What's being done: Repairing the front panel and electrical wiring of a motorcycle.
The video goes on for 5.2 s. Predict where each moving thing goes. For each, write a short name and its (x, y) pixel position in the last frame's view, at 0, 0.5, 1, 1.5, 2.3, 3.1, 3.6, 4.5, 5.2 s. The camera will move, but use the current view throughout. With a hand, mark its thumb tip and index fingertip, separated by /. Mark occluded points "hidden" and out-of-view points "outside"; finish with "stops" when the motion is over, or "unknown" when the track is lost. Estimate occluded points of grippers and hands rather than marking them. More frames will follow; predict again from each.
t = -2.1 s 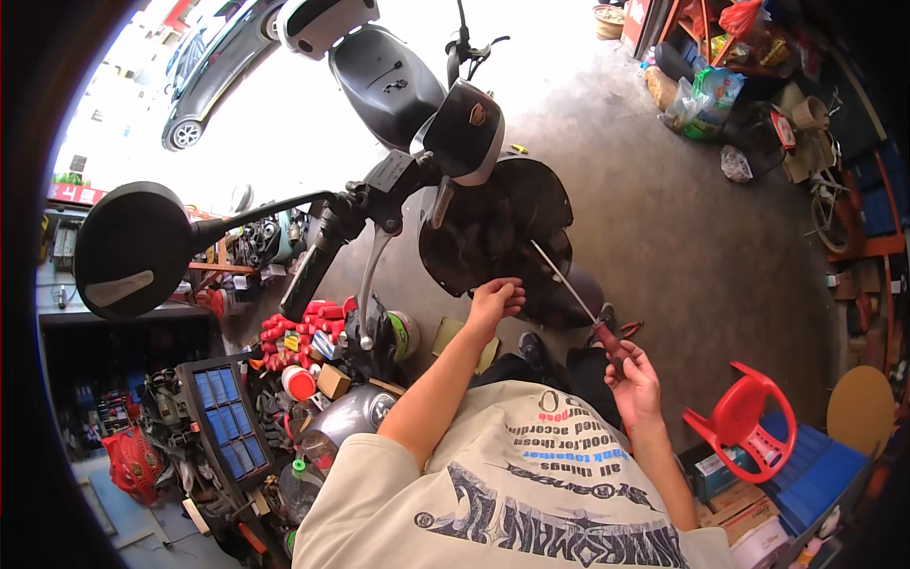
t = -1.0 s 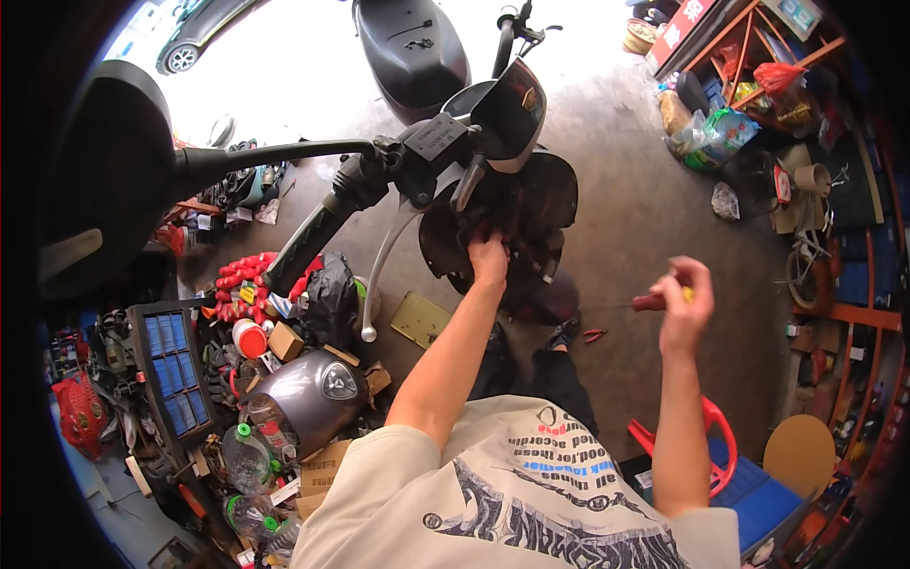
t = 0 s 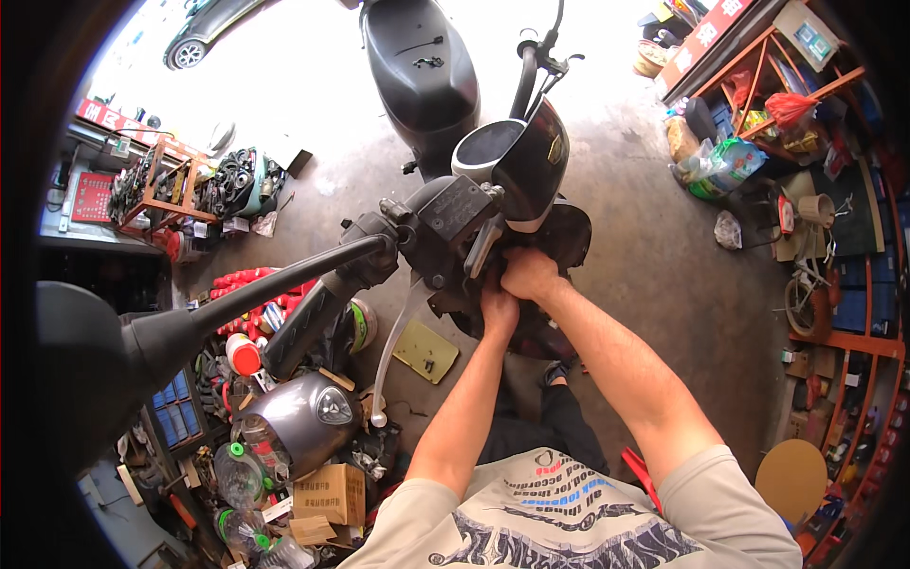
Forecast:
red-handled screwdriver: hidden hidden hidden hidden hidden (564, 357) (541, 347) stops
left hand: (509, 274)/(506, 261) (507, 276)/(500, 259) (511, 275)/(508, 260) (506, 275)/(516, 273) (512, 294)/(507, 295) (541, 300)/(551, 313) (520, 287)/(529, 298) (512, 283)/(522, 297) (509, 277)/(521, 287)
right hand: (509, 270)/(509, 261) (503, 269)/(503, 259) (509, 266)/(505, 250) (511, 264)/(504, 254) (537, 296)/(536, 284) (598, 402)/(585, 389) (570, 394)/(561, 378) (563, 403)/(540, 394) (573, 389)/(556, 384)

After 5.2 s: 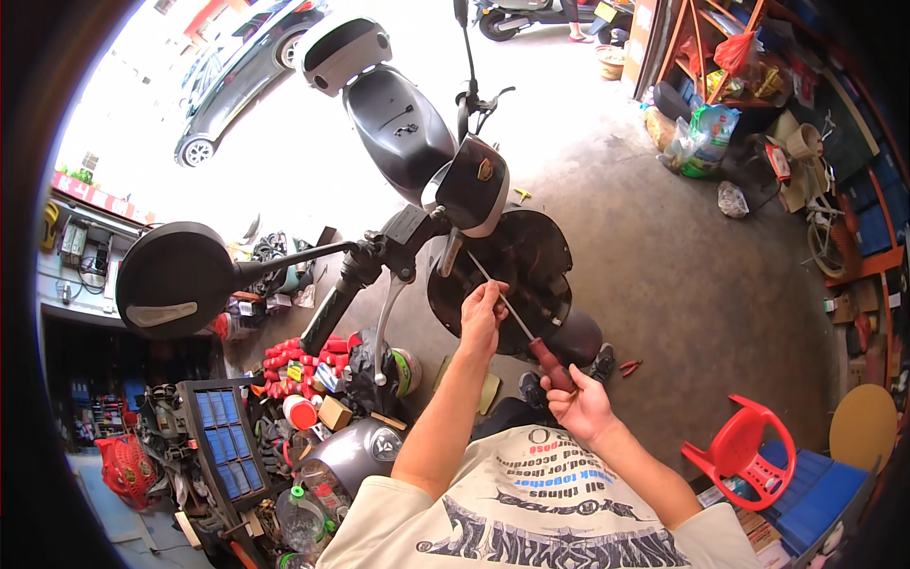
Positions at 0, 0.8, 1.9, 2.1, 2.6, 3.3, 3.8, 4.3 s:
red-handled screwdriver: (528, 333) (532, 328) (534, 329) (530, 330) (535, 328) (550, 323) (630, 308) (528, 315)
left hand: (492, 281)/(504, 287) (493, 275)/(504, 277) (481, 265)/(493, 266) (478, 263)/(490, 264) (462, 249)/(474, 252) (461, 246)/(470, 251) (465, 247)/(476, 247) (462, 285)/(468, 289)
right hand: (568, 364)/(552, 364) (570, 367)/(560, 363) (573, 370)/(565, 359) (574, 369)/(566, 360) (584, 361)/(572, 354) (596, 361)/(599, 344) (670, 276)/(669, 272) (500, 264)/(497, 263)

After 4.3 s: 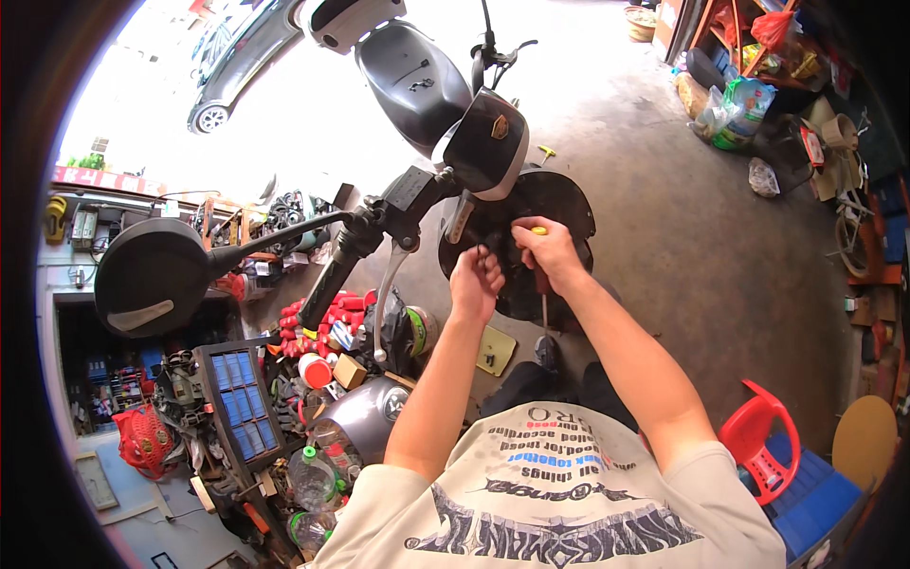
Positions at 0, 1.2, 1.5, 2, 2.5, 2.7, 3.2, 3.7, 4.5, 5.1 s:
red-handled screwdriver: (543, 286) (491, 268) (485, 269) (483, 276) (483, 268) (505, 261) hidden hidden hidden (548, 256)
left hand: (474, 251)/(481, 255) (460, 224)/(460, 217) (464, 229)/(455, 211) (463, 226)/(461, 220) (469, 206)/(457, 217) (474, 202)/(455, 210) (475, 203)/(452, 206) (476, 205)/(456, 201) (477, 201)/(455, 203) (484, 204)/(467, 207)
right hand: (515, 230)/(512, 228) (486, 206)/(488, 206) (480, 199)/(482, 203) (482, 200)/(484, 200) (493, 194)/(490, 204) (508, 177)/(501, 192) (502, 180)/(501, 198) (504, 179)/(506, 201) (507, 186)/(513, 203) (508, 178)/(505, 197)

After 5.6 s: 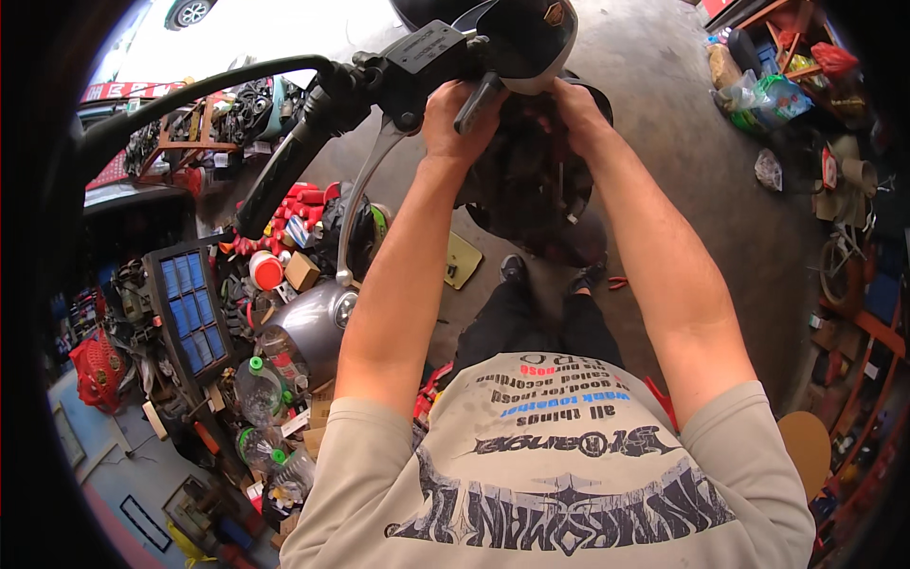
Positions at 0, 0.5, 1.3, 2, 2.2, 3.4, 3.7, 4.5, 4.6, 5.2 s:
red-handled screwdriver: (560, 168) (558, 160) (559, 156) (567, 160) (566, 158) (563, 164) (569, 166) (583, 159) (584, 168) (566, 135)
left hand: (507, 94)/(490, 91) (519, 121)/(511, 124) (502, 80)/(514, 98) (506, 84)/(511, 98) (512, 86)/(515, 99) (503, 74)/(509, 86) (513, 72)/(521, 87) (510, 97)/(515, 97) (498, 110)/(505, 107) (459, 87)/(494, 101)
right hand: (539, 77)/(529, 92) (539, 73)/(534, 89) (531, 74)/(529, 90) (537, 82)/(538, 96) (538, 80)/(537, 94) (532, 76)/(530, 91) (535, 77)/(532, 95) (549, 67)/(540, 85) (553, 63)/(543, 85) (539, 82)/(533, 96)

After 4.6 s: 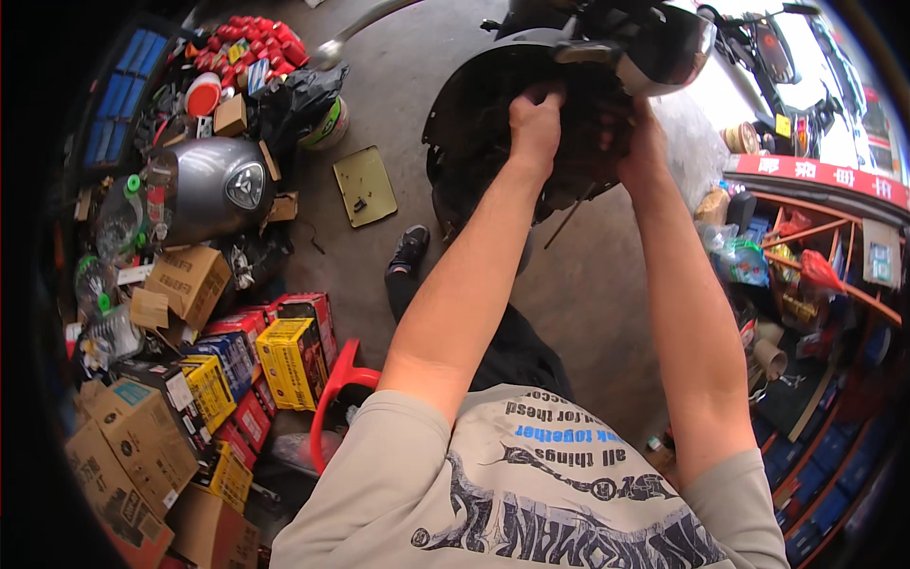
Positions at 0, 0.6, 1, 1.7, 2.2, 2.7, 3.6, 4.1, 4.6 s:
red-handled screwdriver: (586, 192) (599, 154) (555, 151) (535, 143) (534, 132) (529, 144) (547, 151) (557, 154) (559, 230)
small black plastic cover: hidden hidden hidden hidden hidden hidden (564, 89) (563, 90) (384, 255)
left hand: (564, 87)/(568, 91) (564, 40)/(572, 77) (582, 65)/(579, 83) (556, 70)/(551, 74) (551, 72)/(548, 84) (556, 65)/(559, 82) (581, 65)/(573, 82) (572, 89)/(556, 102) (387, 255)/(379, 272)
right hand: (641, 95)/(614, 103) (621, 97)/(603, 102) (612, 77)/(594, 81) (606, 85)/(594, 85) (604, 79)/(591, 77) (593, 83)/(583, 87) (612, 91)/(596, 97) (620, 89)/(596, 96) (595, 180)/(581, 183)

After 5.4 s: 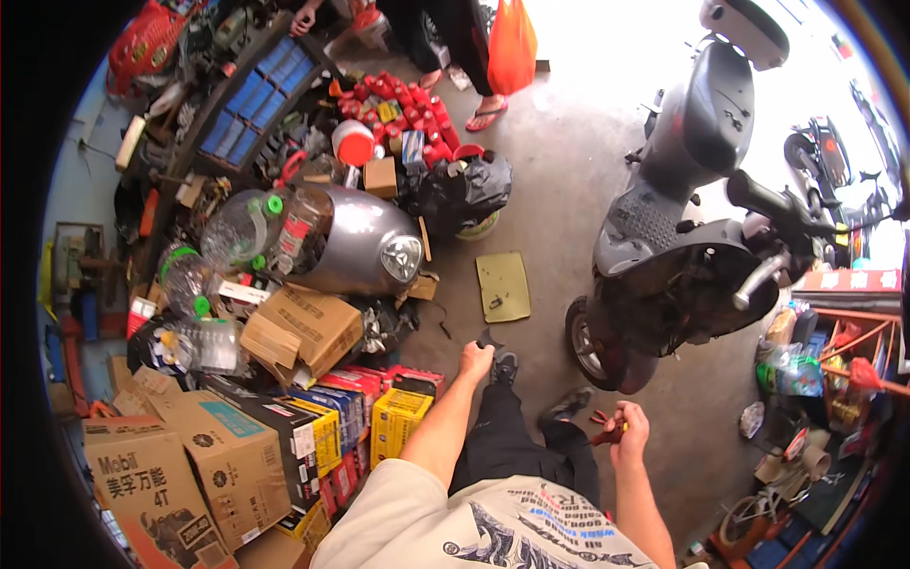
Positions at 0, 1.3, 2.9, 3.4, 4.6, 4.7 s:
red-handled screwdriver: (604, 437) hidden (534, 372) (534, 372) (534, 372) hidden
small black plastic cover: (488, 341) (511, 292) stops
red-handled pliers: (599, 418) (599, 418) (587, 425) (584, 407) (703, 392) (700, 396)
left hand: (491, 345)/(486, 348) (499, 339)/(493, 336) (562, 402)/(558, 398) (574, 422)/(574, 430) (721, 278)/(715, 259) (725, 273)/(716, 250)
right hand: (632, 404)/(622, 405) (556, 380)/(553, 382) (603, 415)/(598, 425) (598, 419)/(592, 422) (708, 400)/(698, 389) (703, 403)/(695, 392)

